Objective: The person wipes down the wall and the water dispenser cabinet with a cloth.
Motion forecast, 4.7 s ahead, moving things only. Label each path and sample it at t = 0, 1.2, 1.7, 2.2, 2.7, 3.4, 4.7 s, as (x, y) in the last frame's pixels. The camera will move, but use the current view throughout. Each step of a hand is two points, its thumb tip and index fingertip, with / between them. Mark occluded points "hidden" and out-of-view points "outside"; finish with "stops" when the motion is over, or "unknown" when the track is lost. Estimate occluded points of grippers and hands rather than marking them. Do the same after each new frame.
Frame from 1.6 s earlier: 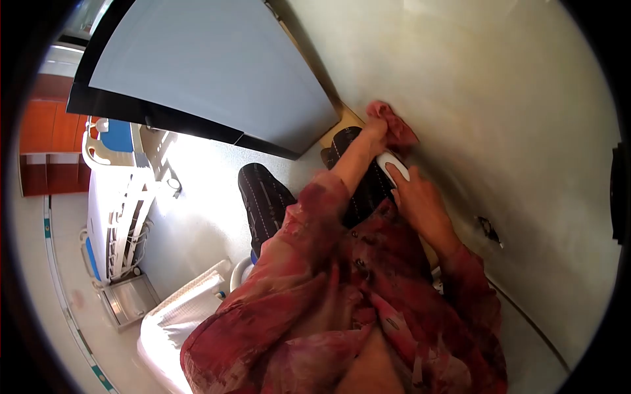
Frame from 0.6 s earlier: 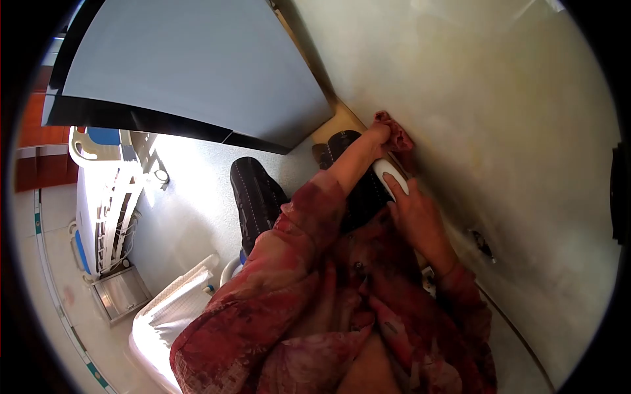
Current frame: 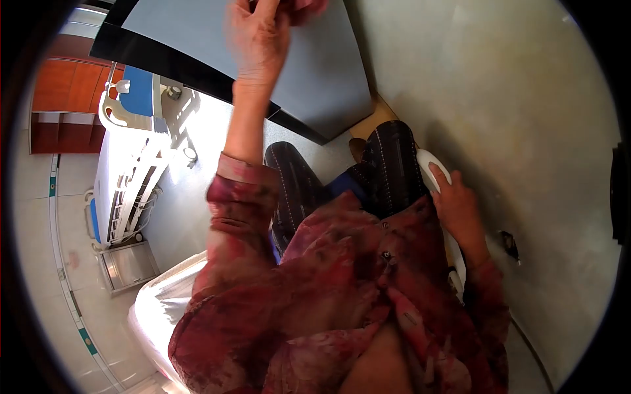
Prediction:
pink cleaning cloth: (304, 8) (304, 111) (312, 119) (279, 100) outside hidden (536, 133)
left hand: (282, 8)/outside (294, 122)/(292, 122) (312, 126)/(317, 120) (279, 114)/(267, 108) (109, 26)/(102, 12) outside (514, 155)/(522, 157)

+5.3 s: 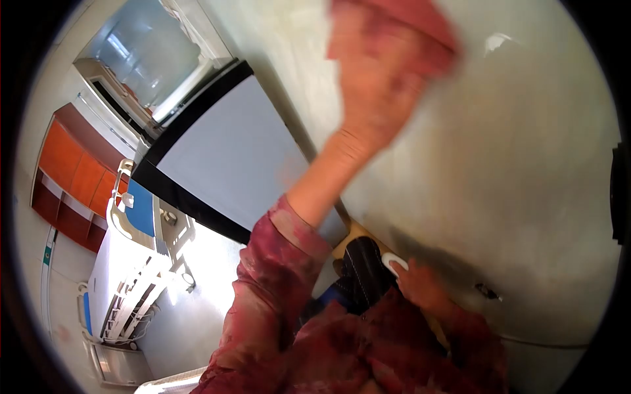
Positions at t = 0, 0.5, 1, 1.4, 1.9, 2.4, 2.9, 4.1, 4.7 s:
pink cleaning cloth: (399, 28) (239, 3) (245, 5) (249, 6) (256, 8) (525, 149) (528, 248) (220, 42) (173, 94)
left hand: (416, 70)/(415, 50) outside unknown

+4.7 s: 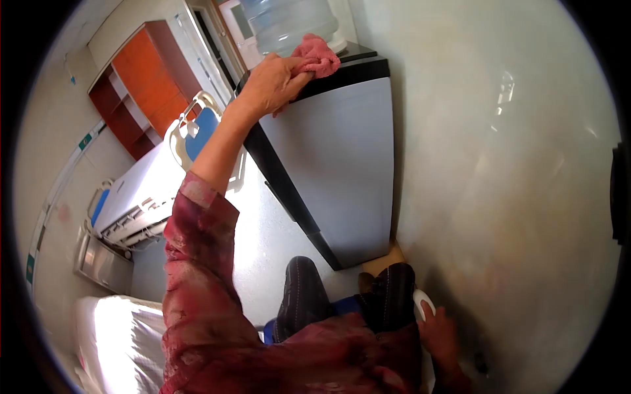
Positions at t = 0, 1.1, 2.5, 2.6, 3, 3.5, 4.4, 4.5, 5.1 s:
pink cleaning cloth: (314, 58) (351, 49) (252, 66) (256, 63) (267, 57) (256, 63) (217, 127) (221, 110) (252, 130)
left hand: (309, 69)/(304, 81) (350, 67)/(354, 72) (250, 71)/(249, 75) (253, 69)/(252, 73) (259, 64)/(260, 66) (252, 70)/(252, 71) (217, 135)/(229, 129) (219, 117)/(231, 113) (250, 134)/(254, 137)
right hand: (419, 324)/(425, 304) (408, 320)/(412, 300) (401, 314)/(408, 298) (400, 312)/(407, 297) (394, 308)/(402, 293) (388, 310)/(397, 294) (399, 316)/(405, 300) stops

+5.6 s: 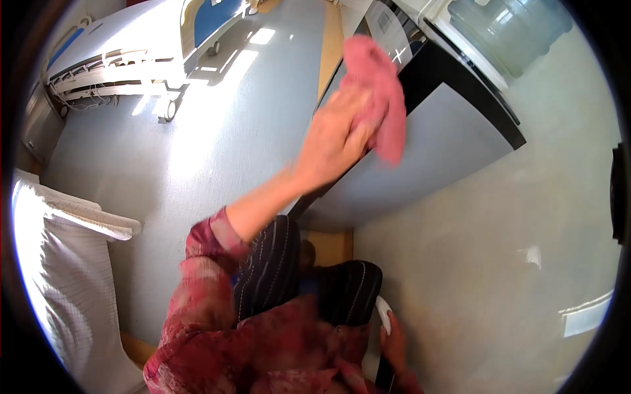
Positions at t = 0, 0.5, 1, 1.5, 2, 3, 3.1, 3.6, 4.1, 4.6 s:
pink cleaning cloth: (377, 91) (357, 113) (310, 196) (312, 215) (331, 212) (526, 141) (530, 148) (512, 201) (544, 238) (459, 313)
left hand: (371, 117)/(371, 100) (358, 140)/(361, 119) (317, 212)/(318, 202) (312, 206)/(314, 207) (325, 197)/(332, 196) (531, 143)/(526, 135) (535, 150)/(530, 143) (513, 208)/(515, 201) (535, 267)/(540, 257) (446, 320)/(453, 324)
right hand: (383, 329)/(391, 312) (384, 328)/(392, 311) (385, 326)/(392, 310) (386, 326)/(393, 310) (388, 328)/(397, 312) (394, 334)/(403, 319) stops

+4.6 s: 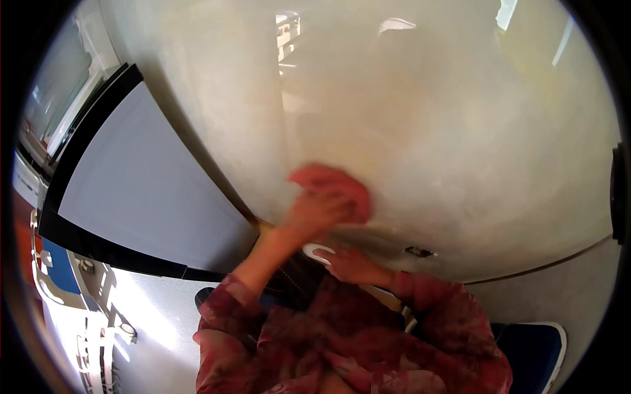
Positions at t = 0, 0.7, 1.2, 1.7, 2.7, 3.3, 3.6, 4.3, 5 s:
pink cleaning cloth: (335, 191) (429, 217) (522, 118) hidden hidden hidden hidden (593, 195) (525, 206)
left hand: (334, 212)/(346, 205) (417, 233)/(435, 227) (517, 175)/(525, 173) unknown
right hand: (329, 267)/(317, 251) (327, 259)/(326, 252) (327, 260)/(327, 249) (351, 273)/(341, 257) (339, 268)/(333, 251) (339, 265)/(334, 251) unknown

